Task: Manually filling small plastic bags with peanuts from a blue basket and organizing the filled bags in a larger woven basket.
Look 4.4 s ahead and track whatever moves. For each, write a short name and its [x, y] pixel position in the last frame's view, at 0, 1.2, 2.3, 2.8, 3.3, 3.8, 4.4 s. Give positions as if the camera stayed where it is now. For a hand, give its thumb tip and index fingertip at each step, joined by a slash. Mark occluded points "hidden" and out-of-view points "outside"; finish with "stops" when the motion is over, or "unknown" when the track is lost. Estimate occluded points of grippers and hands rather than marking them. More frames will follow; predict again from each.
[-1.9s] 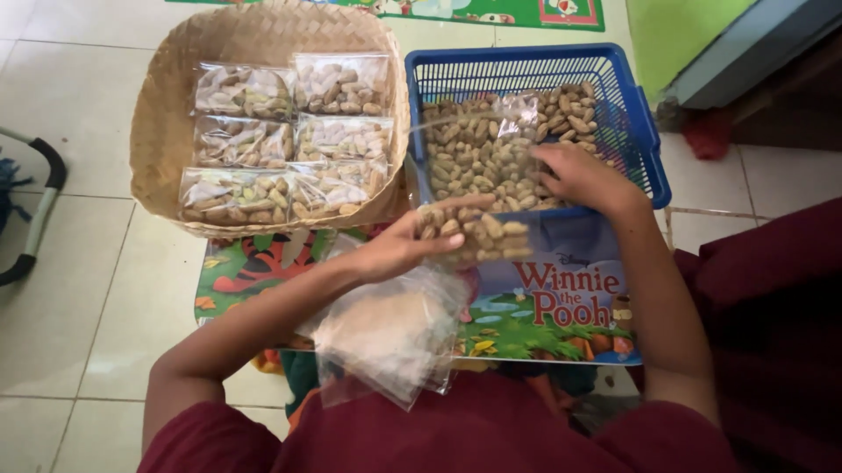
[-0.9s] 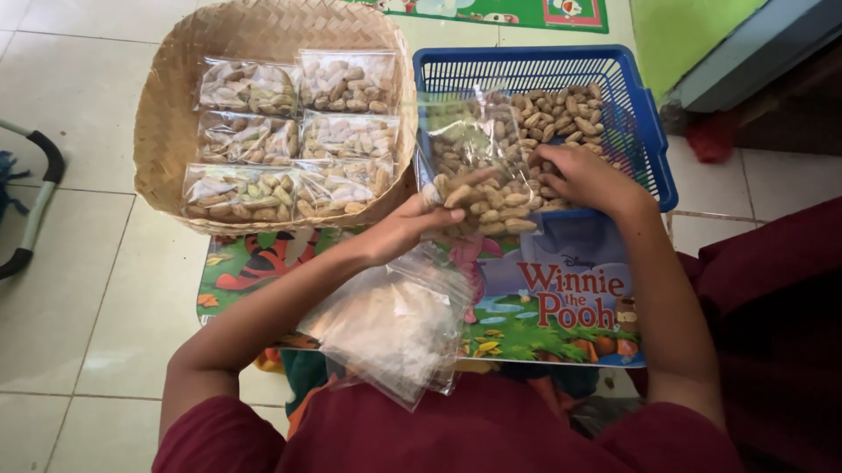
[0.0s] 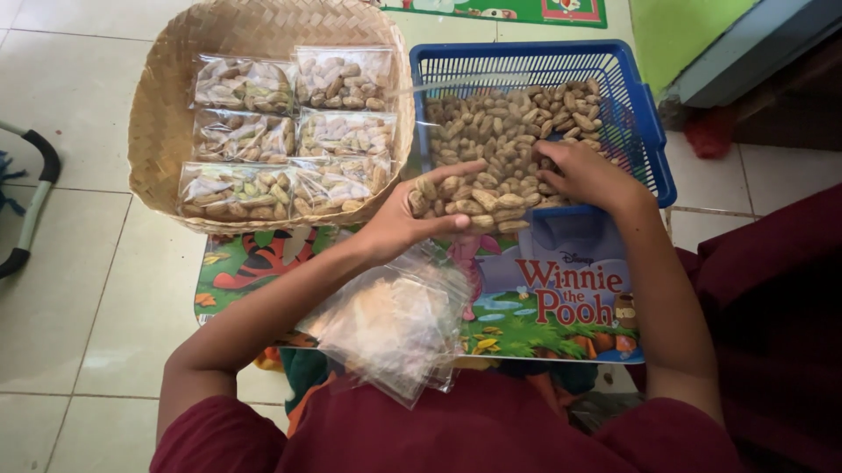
left hand: [468, 219]/[479, 158] [430, 191]/[460, 133] [427, 213]/[462, 136] [420, 220]/[463, 137] [414, 224]/[462, 137] [418, 217]/[462, 139] [421, 191]/[466, 140]
right hand: [545, 173]/[527, 146] [541, 175]/[535, 163] stops

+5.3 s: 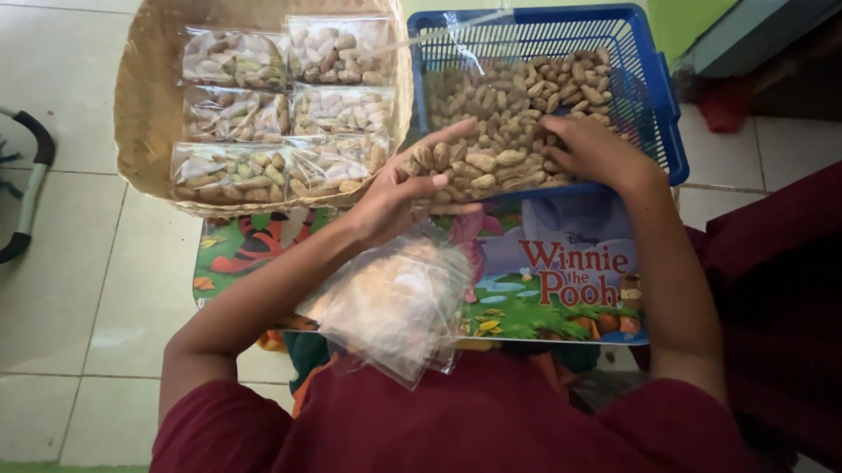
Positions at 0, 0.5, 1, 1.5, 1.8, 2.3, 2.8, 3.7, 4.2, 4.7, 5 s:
clear plastic bag of peanuts: [479, 135] [489, 192] [495, 208] [492, 205] [491, 198] [491, 197] [492, 200] [477, 149] [482, 159] [477, 161] [473, 165]
left hand: [450, 179]/[468, 118] [473, 233]/[498, 173] [474, 259]/[508, 186] [474, 257]/[509, 186] [477, 253]/[501, 180] [472, 253]/[504, 180] [474, 255]/[507, 182] [460, 172]/[476, 121] [466, 186]/[483, 148] [443, 153]/[478, 136] [423, 143]/[457, 114]
right hand: [548, 151]/[539, 135] [548, 128]/[537, 112] [572, 118]/[607, 43] [501, 134]/[491, 137] [519, 129]/[504, 99] [600, 96]/[614, 72] [552, 96]/[554, 67] [495, 167]/[488, 155] [502, 183]/[507, 170] [524, 140]/[500, 131] [525, 135]/[510, 120]

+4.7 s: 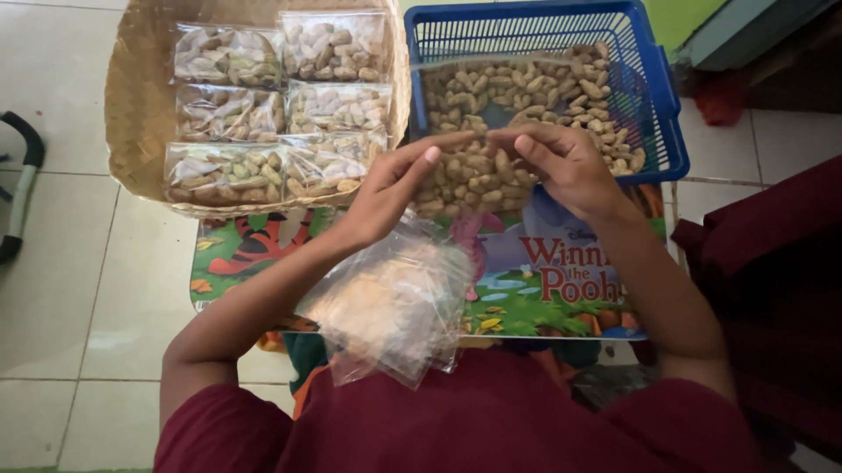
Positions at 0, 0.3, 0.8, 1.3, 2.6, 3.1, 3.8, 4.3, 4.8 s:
clear plastic bag of peanuts: [476, 160] [473, 164] [477, 172] [476, 172] [468, 155] [483, 164] [475, 184] [478, 185] [296, 60]
left hand: [442, 153]/[478, 135] [422, 143]/[455, 113] [417, 135]/[442, 130] [435, 151]/[439, 119] [459, 189]/[452, 136] [478, 193]/[475, 158] [468, 203]/[463, 182] [467, 184]/[445, 200] [315, 68]/[290, 75]
right hand: [523, 138]/[499, 129] [525, 132]/[509, 118] [528, 139]/[524, 143] [521, 140]/[522, 151] [494, 231]/[488, 214] [499, 170]/[499, 149] [483, 211]/[478, 178] [487, 221]/[477, 168] [486, 212]/[476, 165]

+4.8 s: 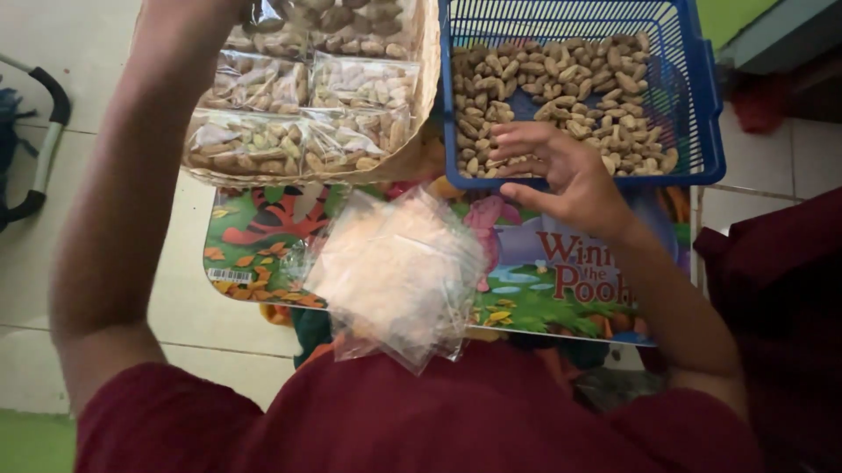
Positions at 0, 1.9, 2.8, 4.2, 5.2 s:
clear plastic bag of peanuts: [322, 18] [251, 79] stops
empty clear plastic bag: hidden [402, 264] [698, 99] [448, 275] [429, 285]
left hand: [342, 29]/[314, 35] [279, 91]/[298, 41] [437, 319]/[459, 275] [464, 343]/[431, 221] [396, 267]/[414, 262]
right hand: [508, 198]/[503, 147] [418, 321]/[383, 284] [725, 163]/[726, 141] [446, 313]/[436, 307] [466, 251]/[466, 251]

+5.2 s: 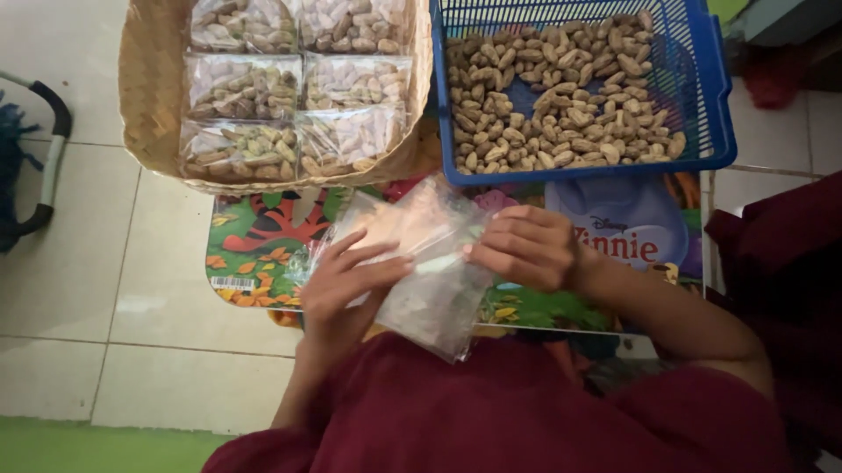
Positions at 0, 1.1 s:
left hand: [401, 272]/[417, 267] [378, 274]/[370, 286]
right hand: [470, 253]/[470, 252] [485, 253]/[486, 243]

